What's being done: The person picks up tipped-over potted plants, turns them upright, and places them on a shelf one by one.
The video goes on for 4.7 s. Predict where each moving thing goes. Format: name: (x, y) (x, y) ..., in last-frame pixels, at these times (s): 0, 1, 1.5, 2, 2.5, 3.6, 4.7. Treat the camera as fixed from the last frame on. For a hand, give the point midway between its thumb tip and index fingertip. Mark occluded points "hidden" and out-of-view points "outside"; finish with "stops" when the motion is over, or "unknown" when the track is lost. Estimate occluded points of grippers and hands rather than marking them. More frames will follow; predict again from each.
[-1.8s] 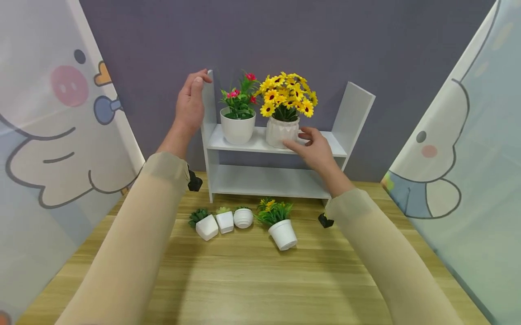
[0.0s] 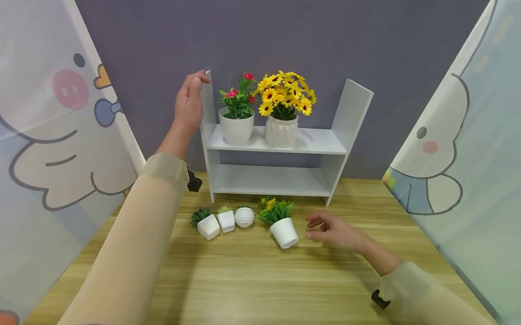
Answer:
leafy yellow flowers in white tapered pot: (282, 228) (282, 228) (282, 228) (282, 227) (288, 224) (291, 219) (293, 218)
right hand: (308, 232) (292, 235) (286, 234) (286, 237) (293, 235) (297, 234) (291, 228)

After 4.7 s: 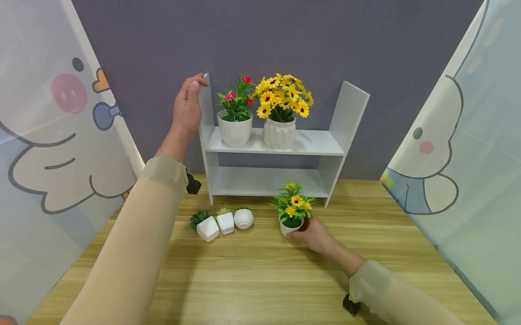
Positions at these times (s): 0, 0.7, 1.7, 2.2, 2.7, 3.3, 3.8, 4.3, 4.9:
leafy yellow flowers in white tapered pot: (291, 219) (290, 218) (309, 191) (325, 166) (329, 149) (326, 139) (323, 135) (321, 133) (321, 131)
right hand: (290, 230) (289, 228) (309, 203) (325, 177) (330, 158) (327, 145) (326, 139) stops

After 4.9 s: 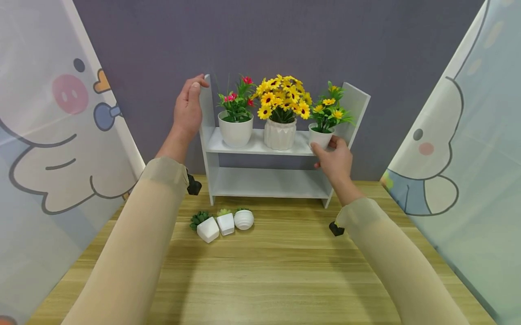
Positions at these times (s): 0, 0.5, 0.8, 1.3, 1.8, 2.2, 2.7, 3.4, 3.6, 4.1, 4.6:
right hand: (324, 138) (324, 137) (327, 138) (334, 146) (321, 185) (309, 200) (291, 215) (264, 226) (258, 228) (247, 225) (244, 221)

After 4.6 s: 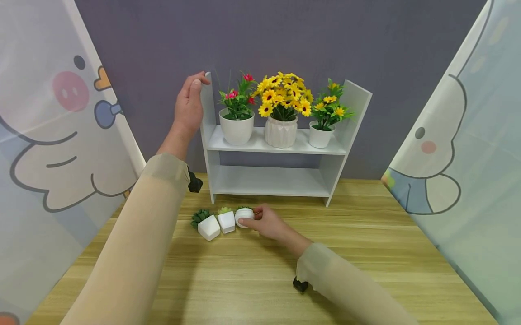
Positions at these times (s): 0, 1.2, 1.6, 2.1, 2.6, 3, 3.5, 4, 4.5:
green succulent in round ribbed pot: (244, 216) (247, 217) (249, 218) (251, 218) (252, 219) (251, 219) (253, 217) (269, 203) (293, 189)
right hand: (245, 220) (249, 224) (250, 225) (253, 226) (251, 225) (250, 225) (252, 225) (270, 209) (294, 192)

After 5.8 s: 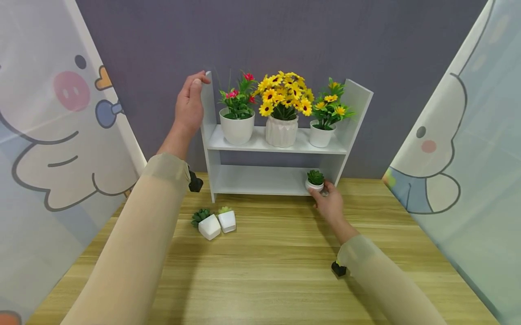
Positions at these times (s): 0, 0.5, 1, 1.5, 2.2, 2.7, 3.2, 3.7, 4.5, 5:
right hand: (319, 186) (320, 186) (322, 186) (323, 190) (289, 212) (268, 219) (247, 221) (230, 223) (226, 224) (232, 221)

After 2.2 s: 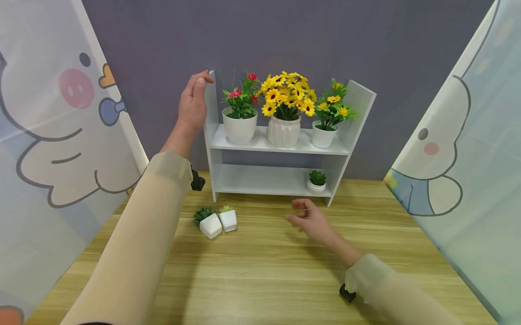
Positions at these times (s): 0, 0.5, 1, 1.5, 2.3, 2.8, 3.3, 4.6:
pale green succulent in square pot: (228, 218) (228, 218) (228, 218) (228, 218) (229, 217) (233, 216) (233, 216) (240, 217)
right hand: (290, 212) (269, 219) (248, 220) (232, 222) (227, 223) (233, 220) (229, 217) (241, 224)

